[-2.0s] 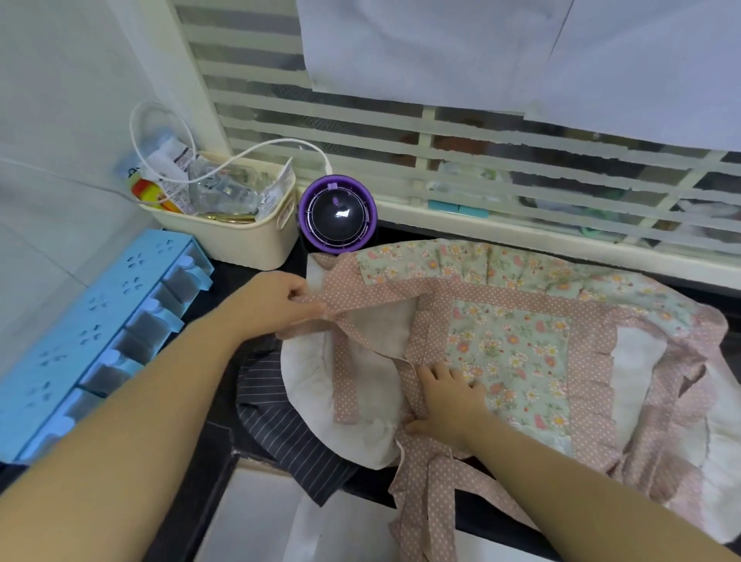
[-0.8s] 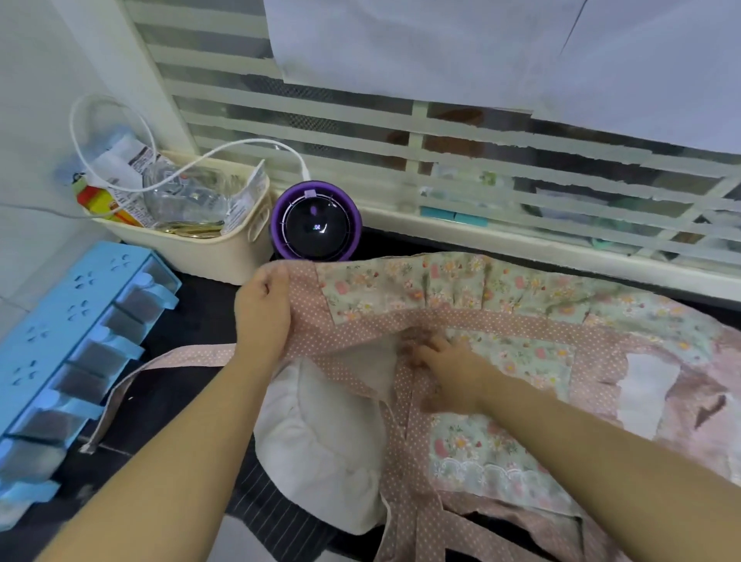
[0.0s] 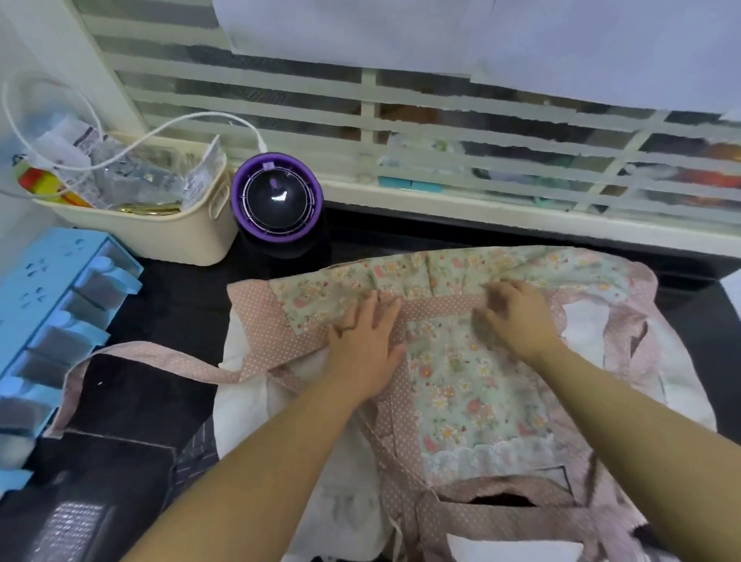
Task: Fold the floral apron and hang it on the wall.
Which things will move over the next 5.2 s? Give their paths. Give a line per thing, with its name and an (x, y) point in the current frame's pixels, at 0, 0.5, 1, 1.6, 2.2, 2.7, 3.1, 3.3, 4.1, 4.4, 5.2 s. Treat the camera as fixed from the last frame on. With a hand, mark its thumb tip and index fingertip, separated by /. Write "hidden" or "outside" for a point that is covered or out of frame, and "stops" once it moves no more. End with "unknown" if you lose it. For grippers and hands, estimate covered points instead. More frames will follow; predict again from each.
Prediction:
floral apron with pink dotted trim: (457, 377) (453, 362) (475, 356) (489, 348) (496, 369) (512, 362) (494, 358) (492, 359) (497, 373) (506, 385) (493, 349)
left hand: (402, 340)/(396, 294) (441, 292)/(421, 274) (506, 315)/(496, 272) (522, 309)/(501, 271) (568, 326)/(572, 286) (578, 287)/(576, 302) (544, 312)/(538, 277) (548, 310)/(543, 292) (555, 325)/(553, 292) (552, 352)/(550, 314) (621, 393)/(620, 386)
right hand: (482, 308)/(485, 286) (572, 309)/(566, 309) (631, 269)/(601, 288) (654, 274)/(652, 271) (663, 377)/(674, 395) (694, 348)/(676, 356) (631, 306)/(632, 320) (637, 340)/(638, 350) (682, 392)/(699, 358) (697, 412)/(671, 423) outside

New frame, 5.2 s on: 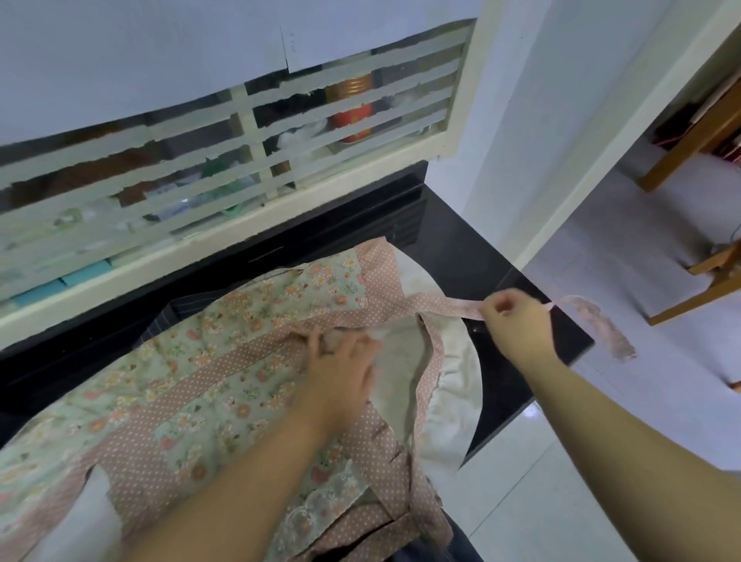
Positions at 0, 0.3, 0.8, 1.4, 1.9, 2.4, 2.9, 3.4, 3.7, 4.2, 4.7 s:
floral apron with pink dotted trim: (266, 394) (258, 396) (261, 392) (274, 405) (360, 347) (283, 381) (246, 418) (243, 416) (236, 436) (217, 462) (222, 454)
left hand: (379, 355)/(385, 340) (441, 382)/(425, 394) (377, 342)/(371, 308) (340, 333)/(310, 299) (408, 281)/(387, 253) (156, 334)/(195, 339) (55, 419)/(139, 395) (124, 432)/(126, 418) (80, 440)/(60, 431) (110, 511)/(80, 472) (263, 538)/(251, 468)
right hand: (484, 305)/(483, 311) (453, 278)/(459, 278) (438, 291)/(462, 304) (395, 285)/(407, 295) (443, 207)/(449, 217) (220, 374)/(226, 377) (127, 472)/(109, 467) (108, 511)/(104, 505) outside/(132, 528) (244, 548)/(251, 474) (374, 493)/(386, 472)

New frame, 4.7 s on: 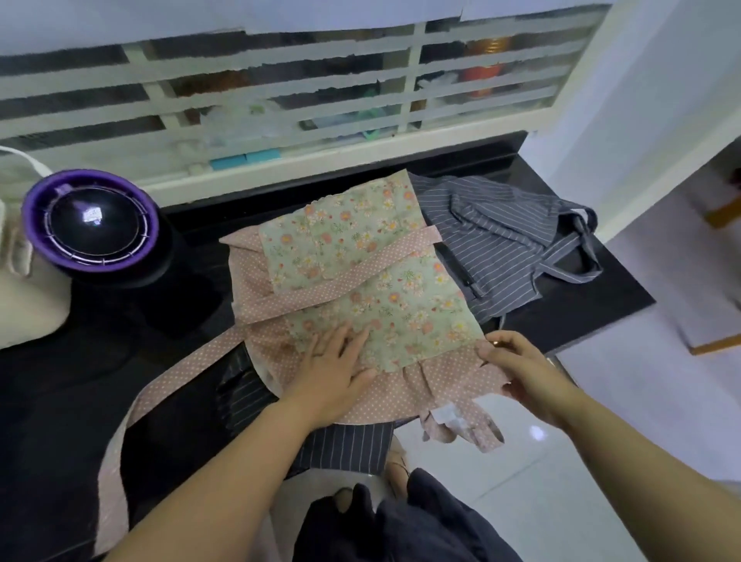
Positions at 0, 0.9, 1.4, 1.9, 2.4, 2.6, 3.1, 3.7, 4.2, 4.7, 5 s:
left hand: (377, 365)/(367, 322) (386, 376)/(371, 320) (388, 377)/(370, 319) (390, 377)/(370, 320) (384, 377)/(372, 323) (390, 379)/(373, 324) (390, 380)/(372, 324) (388, 379)/(371, 324) (384, 372)/(368, 325) (387, 370)/(370, 324) (390, 404)/(368, 324)
right hand: (472, 347)/(475, 345) (453, 336)/(467, 315) (504, 347)/(484, 316) (494, 349)/(476, 327) (481, 339)/(473, 337) (500, 362)/(489, 354) (491, 362)/(483, 361) (462, 376)/(467, 396) (427, 405)/(433, 382) (445, 383)/(454, 389) (469, 437)/(482, 420)

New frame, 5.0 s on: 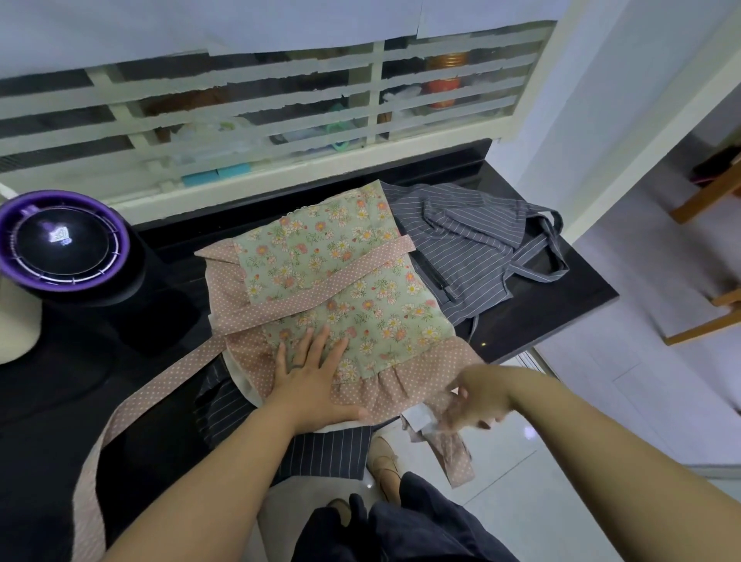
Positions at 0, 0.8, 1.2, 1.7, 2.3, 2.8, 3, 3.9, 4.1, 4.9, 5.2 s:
floral apron with pink dotted trim: (338, 308) (335, 319) (330, 313) (327, 296) (337, 312) (342, 315) (343, 311) (325, 298) (335, 297) (380, 288) (371, 285)
left hand: (367, 407)/(344, 330) (259, 344)/(246, 319) (263, 305)/(247, 306) (88, 385)/(86, 377) (303, 354)/(287, 319) (329, 334)/(325, 299) (345, 291)/(322, 256) (178, 235)/(255, 256) (204, 220)/(268, 254) (331, 233)/(328, 229) (318, 242)/(309, 231)
right hand: (443, 433)/(457, 416) (359, 299)/(357, 292) (319, 210)/(308, 200) (137, 310)/(121, 311) (333, 345)/(321, 319) (397, 280)/(414, 272) (394, 281)/(380, 260) (315, 349)/(279, 297) (342, 298)/(307, 265) (410, 242)/(416, 224) (409, 222)/(395, 222)

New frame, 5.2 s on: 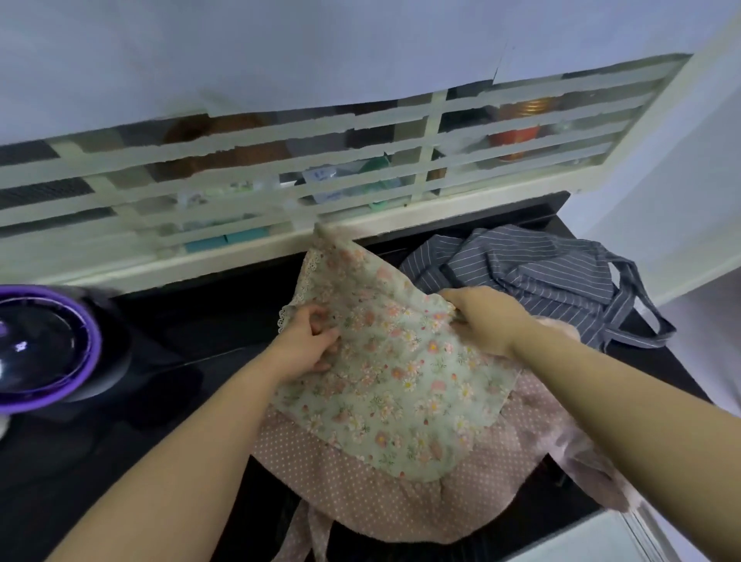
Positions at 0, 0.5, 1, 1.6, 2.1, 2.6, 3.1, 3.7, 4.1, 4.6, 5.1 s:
floral apron with pink dotted trim: (399, 394) (345, 410) (360, 437) (370, 442) (370, 461) (373, 452) (384, 449) (368, 461) (329, 328) (292, 204) (376, 463)
left hand: (339, 327)/(329, 309) (182, 370)/(233, 358) (225, 443)/(239, 407) (235, 496)/(231, 406) (232, 476)/(210, 403) (346, 484)/(337, 423) (299, 474)/(267, 434) (272, 450)/(264, 426) (165, 343)/(145, 326) (5, 317)/(44, 302) (241, 559)/(268, 523)
right hand: (456, 316)/(438, 312) (396, 358)/(364, 360) (456, 455)/(407, 425) (465, 468)/(456, 462) (464, 502)/(478, 495) (379, 481)/(371, 424) (446, 423)/(458, 374) (420, 420)/(411, 403) (423, 290)/(426, 293) (498, 233)/(471, 212) (470, 490)/(439, 469)

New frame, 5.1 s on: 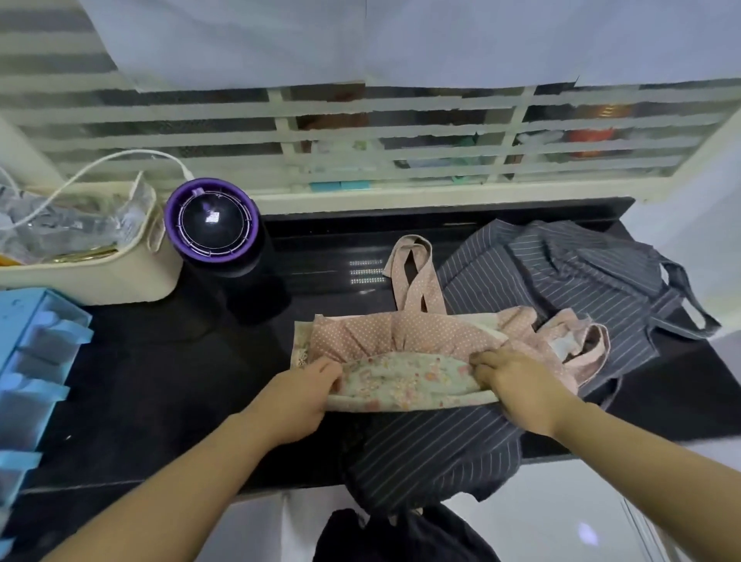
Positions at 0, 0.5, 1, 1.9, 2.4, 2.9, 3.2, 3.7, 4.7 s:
floral apron with pink dotted trim: (428, 362) (431, 346) (426, 339) (433, 333) (432, 326) (451, 273) (479, 191) (463, 223) (405, 327)
left hand: (323, 395)/(344, 379) (318, 337)/(325, 347) (311, 317)/(294, 308) (429, 332)/(437, 305) (426, 335)/(429, 300) (421, 290)/(411, 252) (444, 245)/(457, 172) (388, 287)/(402, 281) (373, 326)/(375, 315)
right hand: (501, 404)/(477, 384) (496, 344)/(488, 334) (497, 323)/(499, 332) (473, 342)/(470, 352) (461, 309)/(451, 304) (488, 255)/(449, 253) (487, 153)/(443, 157) (458, 260)/(423, 245) (402, 372)/(391, 355)

